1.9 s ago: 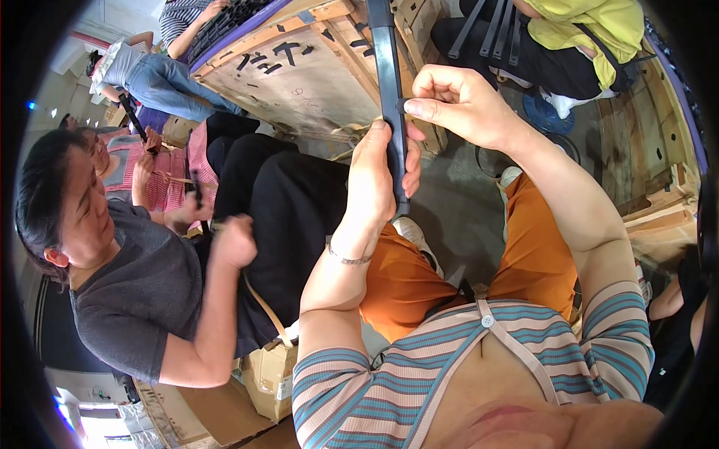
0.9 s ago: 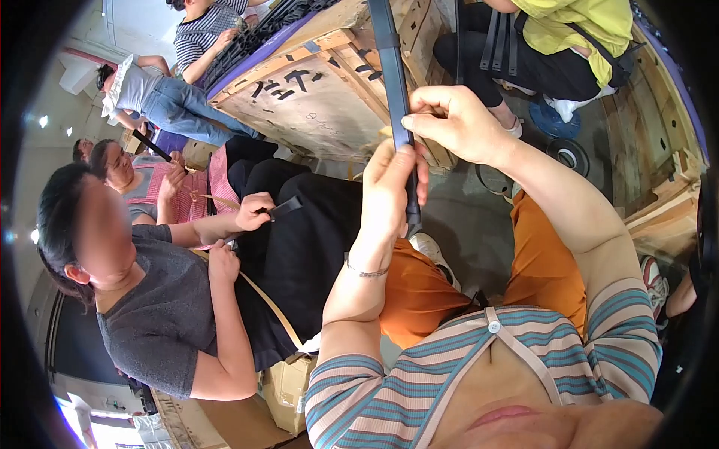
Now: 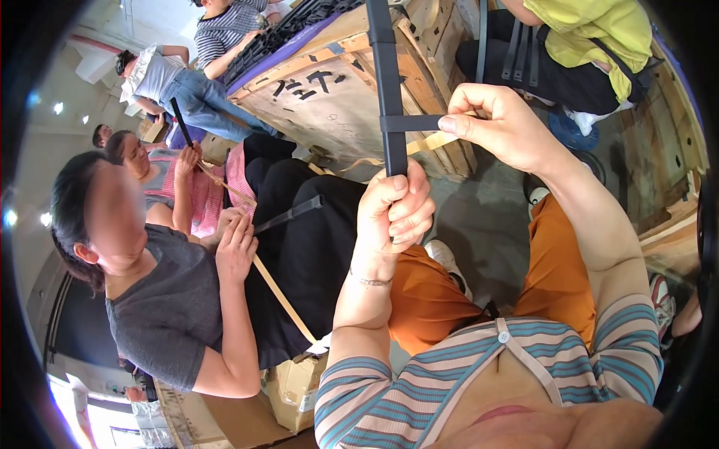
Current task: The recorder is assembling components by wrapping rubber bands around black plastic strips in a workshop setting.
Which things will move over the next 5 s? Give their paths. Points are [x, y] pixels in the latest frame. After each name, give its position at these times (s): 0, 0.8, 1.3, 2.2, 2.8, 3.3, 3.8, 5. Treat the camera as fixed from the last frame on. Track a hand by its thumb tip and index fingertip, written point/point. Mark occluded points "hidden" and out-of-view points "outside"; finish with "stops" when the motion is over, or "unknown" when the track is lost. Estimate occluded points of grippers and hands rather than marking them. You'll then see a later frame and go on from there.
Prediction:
black plastic strip: [390, 101] [415, 100] [411, 114] [397, 114] [385, 118] [393, 111] [394, 116] [372, 106]
black tape with tan paper backing: [436, 123] [429, 133] [434, 121] [422, 143] [412, 148] [422, 134] [422, 144] [419, 132]
left hand: [399, 174]/[408, 190] [406, 191]/[417, 211] [415, 162]/[419, 148] [402, 179]/[426, 166] [369, 193]/[413, 182] [392, 169]/[427, 169] [389, 174]/[431, 185] [376, 160]/[413, 173]
right hand: [443, 122]/[463, 130] [420, 133]/[428, 133] [424, 128]/[433, 126] [429, 145]/[449, 150] [413, 147]/[451, 148] [421, 136]/[414, 132] [418, 139]/[417, 146] [408, 152]/[414, 141]

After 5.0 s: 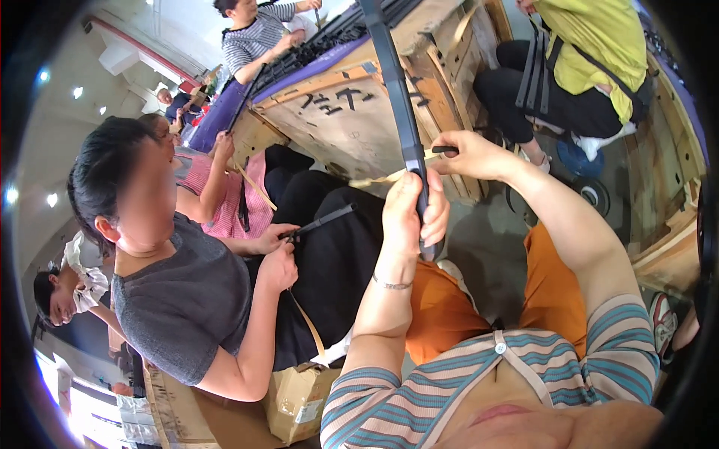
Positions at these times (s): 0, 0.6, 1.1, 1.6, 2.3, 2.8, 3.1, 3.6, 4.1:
black plastic strip: [404, 121] [383, 87] [325, 48] hidden hidden hidden hidden hidden hidden
black plastic strip: hidden hidden hidden hidden hidden [357, 43] [371, 53] [385, 73] [385, 97]
black tape with tan paper backing: [439, 150] [467, 148] [485, 169] [499, 193] [510, 186] [503, 185] [503, 189] [508, 195] [498, 165]
left hand: [405, 170]/[437, 185] [394, 141]/[418, 151] [339, 55]/[344, 63] [286, 45]/[289, 48] [345, 18]/[340, 20] [351, 77]/[339, 77] [385, 84]/[382, 90] [393, 101]/[397, 101] [396, 122]/[408, 119]
right hand: [429, 168]/[434, 159] [458, 160]/[464, 149] [489, 183]/[490, 168] [504, 205]/[498, 189] [514, 197]/[509, 182] [515, 181]/[506, 178] [514, 190]/[503, 185] [519, 199]/[498, 180] [505, 172]/[508, 172]

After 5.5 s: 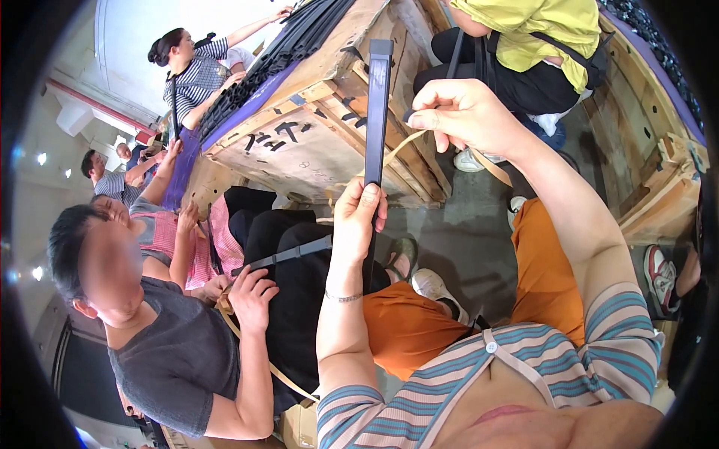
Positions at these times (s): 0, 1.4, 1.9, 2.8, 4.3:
black plastic strip: [373, 168] [382, 172] [384, 171] [383, 164] [386, 144]
black tape with tan paper backing: [413, 119] [411, 125] [411, 108] [419, 103] [427, 93]
left hand: [372, 184]/[382, 193] [381, 186]/[387, 199] [394, 171]/[389, 176] [389, 170]/[392, 169] [380, 147]/[395, 158]
right hand: [417, 119]/[424, 122] [406, 120]/[415, 123] [404, 99]/[417, 104] [419, 106]/[438, 109] [429, 97]/[453, 107]

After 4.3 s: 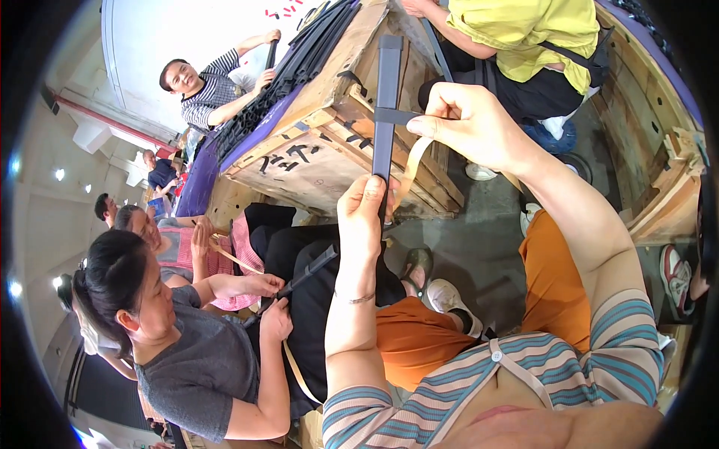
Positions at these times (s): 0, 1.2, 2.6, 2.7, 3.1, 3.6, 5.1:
black plastic strip: [381, 171] [376, 182] [377, 210] [380, 210] [402, 207] [421, 173] [367, 208]
black tape with tan paper backing: [413, 120] [414, 122] [359, 102] [351, 103] [367, 96] [396, 54] [407, 196]
left hand: [375, 175]/[392, 183] [355, 185]/[392, 201] [348, 193]/[388, 226] [356, 193]/[387, 229] [390, 191]/[410, 222] [402, 144]/[431, 174] [389, 199]/[388, 215]
right hand: [415, 125]/[441, 131] [419, 123]/[452, 128] [370, 97]/[353, 116] [360, 93]/[345, 119] [370, 137]/[357, 135] [399, 87]/[385, 82] [417, 197]/[431, 206]

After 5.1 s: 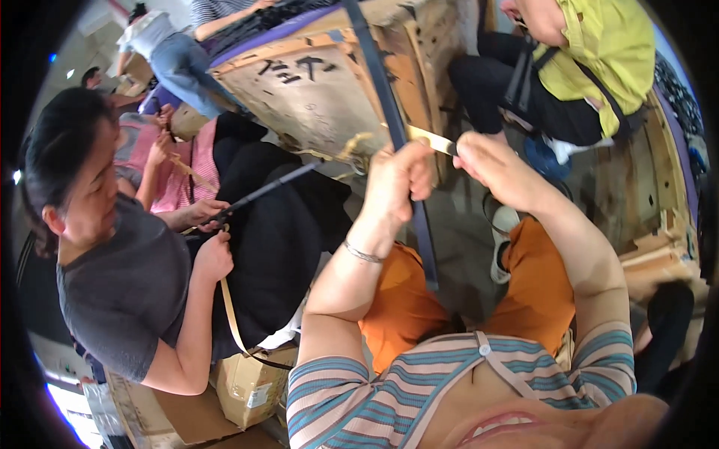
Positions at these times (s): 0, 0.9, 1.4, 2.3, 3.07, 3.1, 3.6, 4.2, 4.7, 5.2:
black plastic strip: [399, 140] [422, 139] [424, 142] [427, 146] [446, 149] [437, 144] [420, 137] [425, 139] [427, 139] [399, 151]
black tape with tan paper backing: [447, 146] [469, 121] [456, 118] [453, 115] [468, 123] [458, 123] [455, 119] [463, 121] [456, 121] [452, 129]
left hand: [427, 141]/[420, 156] [427, 169]/[438, 188] unknown
right hand: [459, 151]/[464, 166] [473, 121]/[475, 126] [458, 121]/[459, 120] [450, 115]/[456, 119] [459, 113]/[468, 120] [451, 113]/[460, 120] [461, 121]/[477, 131] [470, 123]/[494, 133] [463, 124]/[485, 134] [464, 131]/[483, 137]

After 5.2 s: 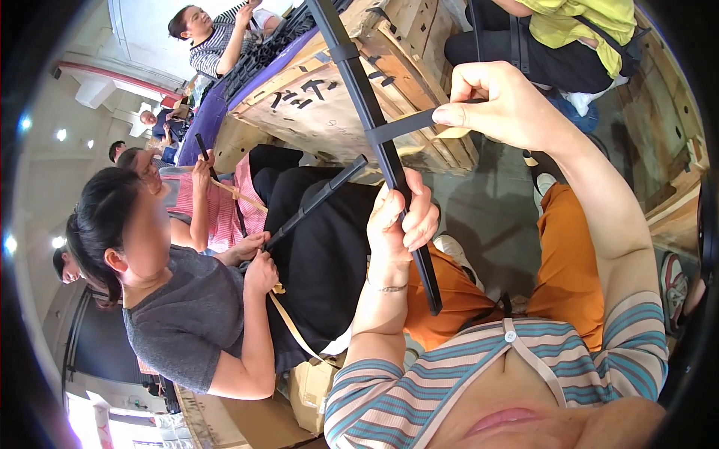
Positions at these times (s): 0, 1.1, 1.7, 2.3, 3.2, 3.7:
black plastic strip: [386, 155] [395, 145] [411, 148] [419, 151] [447, 125] [369, 140]
black tape with tan paper backing: [430, 118] [419, 128] [424, 141] [415, 125] [426, 71] [436, 135]
left hand: [388, 192]/[415, 189] [396, 190]/[430, 151] [395, 208]/[464, 190] [400, 185]/[451, 187] [439, 185]/[469, 203] [393, 159]/[415, 158]
right hand: [440, 116]/[465, 115] [430, 131]/[426, 118] [420, 137]/[416, 148] [415, 124]/[402, 122] [458, 79]/[430, 65] [444, 147]/[408, 120]

